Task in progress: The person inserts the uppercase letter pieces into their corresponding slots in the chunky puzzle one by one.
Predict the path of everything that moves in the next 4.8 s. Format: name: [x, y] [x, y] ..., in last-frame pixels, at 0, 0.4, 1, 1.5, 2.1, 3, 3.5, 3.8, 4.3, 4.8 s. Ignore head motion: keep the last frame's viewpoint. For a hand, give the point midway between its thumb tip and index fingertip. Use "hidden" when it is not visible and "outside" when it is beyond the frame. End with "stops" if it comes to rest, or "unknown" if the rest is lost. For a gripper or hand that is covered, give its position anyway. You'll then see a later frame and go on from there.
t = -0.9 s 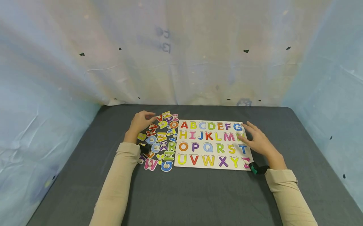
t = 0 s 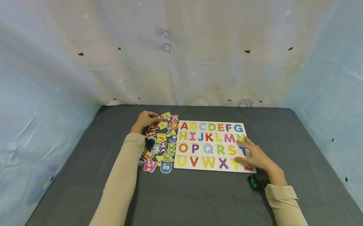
red letter A piece: [160, 119] [160, 119] [157, 120] [157, 119] [166, 119] [182, 124] stops
left hand: [156, 117] [157, 117] [153, 120] [153, 118] [162, 119] [178, 123] [181, 125] [181, 125] [181, 126] [178, 124]

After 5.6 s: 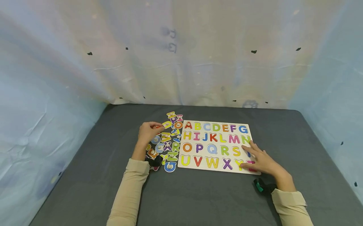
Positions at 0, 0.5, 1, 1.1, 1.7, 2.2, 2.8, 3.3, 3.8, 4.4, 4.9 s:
yellow letter B piece: [146, 136] [146, 136] [146, 136] [146, 136] [146, 136] [148, 132] [162, 129] [177, 127] [188, 126] [196, 125] [198, 126]
left hand: [160, 127] [146, 130] [142, 134] [142, 134] [141, 136] [143, 132] [158, 129] [174, 126] [185, 125] [193, 124] [195, 124]

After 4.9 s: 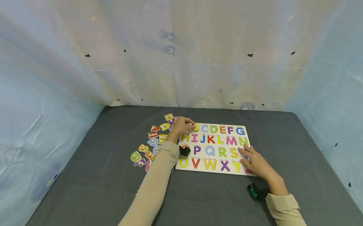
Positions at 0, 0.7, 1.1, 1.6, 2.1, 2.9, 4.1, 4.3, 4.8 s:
light blue letter C piece: [157, 150] [157, 150] [157, 150] [157, 150] [157, 150] [157, 150] [168, 139] [175, 136] [192, 135]
left hand: [193, 126] [193, 127] [193, 126] [183, 129] [164, 140] [155, 149] [165, 140] [172, 138] [188, 134]

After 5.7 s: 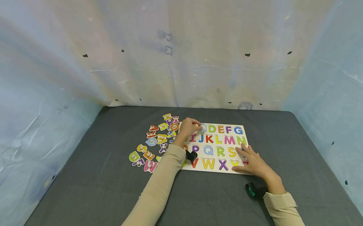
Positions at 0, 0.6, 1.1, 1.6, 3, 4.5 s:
left hand: [200, 127] [201, 127] [200, 127] [199, 127] [142, 148] [129, 154]

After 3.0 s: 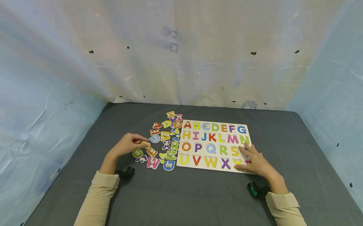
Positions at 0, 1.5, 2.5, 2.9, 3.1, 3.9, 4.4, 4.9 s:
green letter D piece: [137, 153] [134, 151] [141, 144] [149, 139] [156, 137] [186, 130] [204, 128] [214, 127]
left hand: [145, 144] [132, 151] [137, 144] [147, 140] [153, 137] [183, 130] [201, 128] [210, 125]

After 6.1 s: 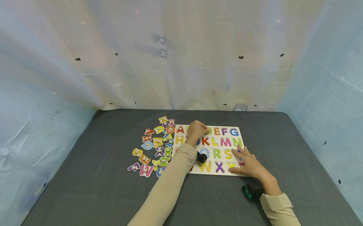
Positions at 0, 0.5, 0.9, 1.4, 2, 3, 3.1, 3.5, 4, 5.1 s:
orange letter E piece: [145, 159] [145, 159] [145, 159] [145, 159] [145, 159] [146, 160] [146, 160] [146, 159] [146, 156] [170, 140]
left hand: [206, 130] [207, 130] [206, 127] [188, 132] [159, 143] [142, 158] [142, 159] [141, 161] [141, 156] [168, 141]

